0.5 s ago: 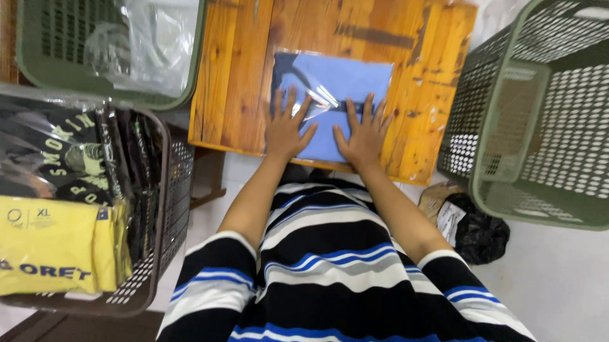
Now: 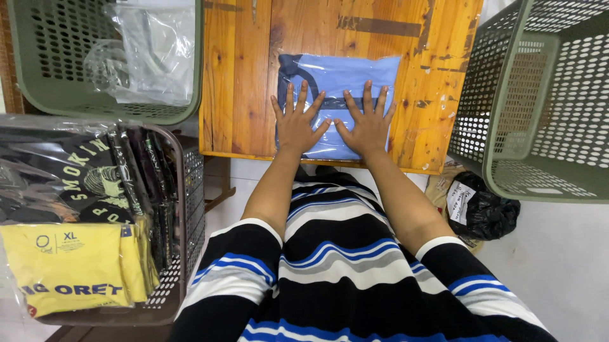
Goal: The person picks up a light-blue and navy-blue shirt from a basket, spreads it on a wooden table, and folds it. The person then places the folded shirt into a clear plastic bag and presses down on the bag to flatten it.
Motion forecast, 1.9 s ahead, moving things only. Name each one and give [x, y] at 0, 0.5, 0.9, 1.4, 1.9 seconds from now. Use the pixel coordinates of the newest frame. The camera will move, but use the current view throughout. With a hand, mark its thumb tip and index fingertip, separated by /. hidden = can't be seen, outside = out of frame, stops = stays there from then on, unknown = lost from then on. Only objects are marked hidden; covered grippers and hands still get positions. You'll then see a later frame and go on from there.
left hand: [330, 120]/[325, 92] [328, 119]/[323, 90] [326, 101]/[315, 71] [317, 109]/[311, 81] [303, 124]/[292, 95]
right hand: [335, 120]/[344, 92] [334, 120]/[343, 91] [336, 104]/[350, 74] [341, 117]/[351, 85] [348, 128]/[358, 103]

